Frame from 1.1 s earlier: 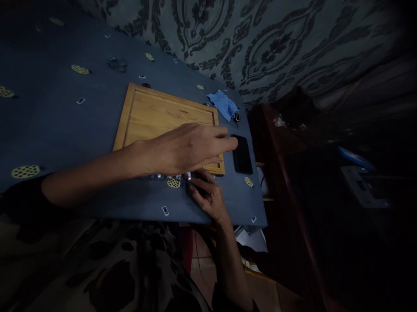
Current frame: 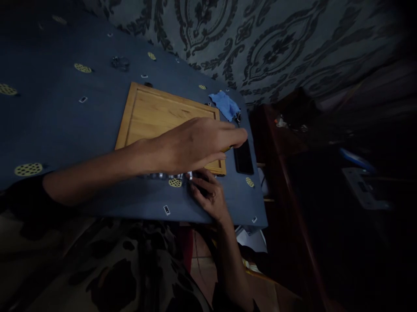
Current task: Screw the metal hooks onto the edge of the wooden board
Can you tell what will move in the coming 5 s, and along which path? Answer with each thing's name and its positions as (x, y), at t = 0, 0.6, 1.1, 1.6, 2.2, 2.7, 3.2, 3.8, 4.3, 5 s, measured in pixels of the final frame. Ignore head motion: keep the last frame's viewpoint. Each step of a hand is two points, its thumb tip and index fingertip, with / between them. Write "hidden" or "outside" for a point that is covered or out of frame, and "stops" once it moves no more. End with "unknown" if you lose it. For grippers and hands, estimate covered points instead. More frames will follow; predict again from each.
left hand: (220, 151)/(229, 152) (219, 152)/(225, 154) (217, 153)/(225, 158) (243, 154)/(228, 163) (275, 155)/(223, 160) (225, 161)/(222, 160) (224, 143)/(221, 151) (217, 155)/(217, 157) stops

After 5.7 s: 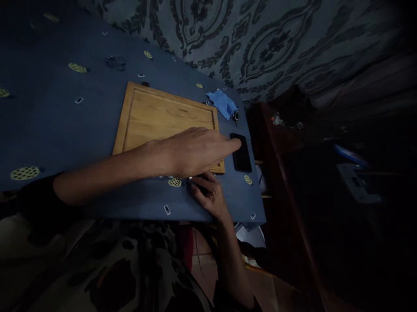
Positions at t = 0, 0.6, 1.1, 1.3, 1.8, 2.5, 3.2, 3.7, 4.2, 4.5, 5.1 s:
left hand: (216, 158)/(221, 161) (214, 158)/(214, 163) (215, 163)/(214, 166) (208, 160)/(213, 165) (214, 152)/(213, 159) (208, 145)/(210, 153) (212, 151)/(209, 155) (211, 149)/(208, 155) (214, 148)/(209, 155) (214, 150)/(210, 155) (217, 151)/(210, 158)

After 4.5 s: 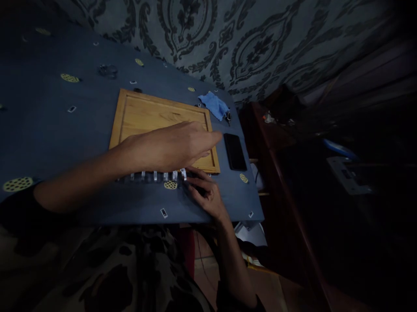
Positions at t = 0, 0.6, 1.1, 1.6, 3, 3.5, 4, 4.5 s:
left hand: (204, 150)/(201, 156) (207, 151)/(201, 158) (205, 151)/(200, 159) (212, 155)/(202, 158) (202, 149)/(202, 154) (199, 152)/(199, 158) (205, 154)/(200, 160) (200, 153)/(199, 160)

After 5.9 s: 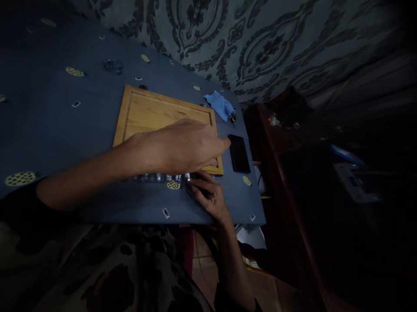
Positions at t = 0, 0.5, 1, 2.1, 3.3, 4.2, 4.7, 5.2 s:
left hand: (211, 155)/(204, 157) (209, 155)/(207, 158) (205, 156)/(208, 159) (203, 162)/(209, 166) (206, 158)/(210, 164) (216, 156)/(210, 155) (211, 173)/(211, 153) (188, 184)/(180, 165)
right hand: (190, 186)/(184, 181) (190, 187)/(184, 182) (190, 186)/(184, 181) (190, 187)/(184, 181) (190, 187)/(184, 181) (205, 177)/(202, 166) (213, 167)/(215, 149) (215, 162)/(206, 162)

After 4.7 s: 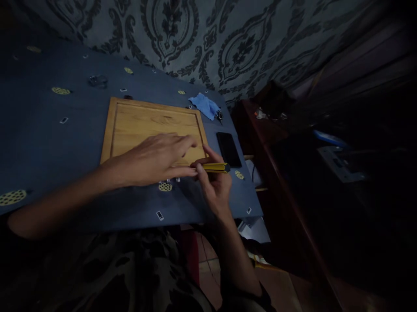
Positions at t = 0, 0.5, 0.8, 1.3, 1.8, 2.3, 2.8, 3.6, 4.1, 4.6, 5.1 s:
yellow and black screwdriver: (212, 167) (206, 166) (204, 164) (201, 162) (200, 159) (199, 157) (200, 158) (201, 158) (202, 157) (206, 162) (213, 161)
left hand: (195, 171)/(195, 153) (180, 185)/(171, 168) stops
right hand: (197, 166)/(198, 148) (198, 160)/(192, 161) (195, 161)/(190, 162) (188, 158)/(185, 151) (196, 137)/(194, 160) (191, 134)/(192, 160) (191, 136)/(192, 160) (191, 137)/(190, 159) (194, 134)/(194, 159) (204, 135)/(201, 160) (214, 135)/(206, 159)

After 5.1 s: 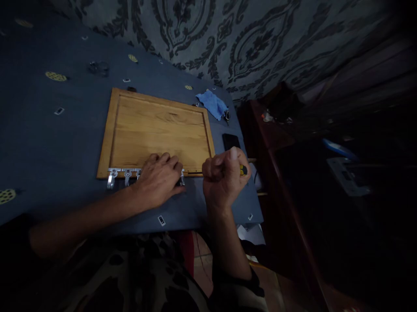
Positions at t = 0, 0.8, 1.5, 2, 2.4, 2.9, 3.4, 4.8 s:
yellow and black screwdriver: (227, 172) (223, 166) (201, 141) (198, 151) (202, 163) (223, 163) (213, 161) (210, 162)
left hand: (183, 187)/(176, 172) (154, 142)/(150, 143) (92, 107)/(91, 111) (99, 115)/(98, 116) (106, 118)/(105, 122) (153, 157)/(153, 157) (141, 152)/(141, 158) (183, 184)/(188, 156)
right hand: (232, 143)/(218, 167) (234, 140)/(216, 159) (212, 123)/(207, 129) (186, 148)/(185, 152) (189, 160)/(186, 163) (216, 155)/(209, 158) (204, 153)/(200, 158) (213, 160)/(203, 151)

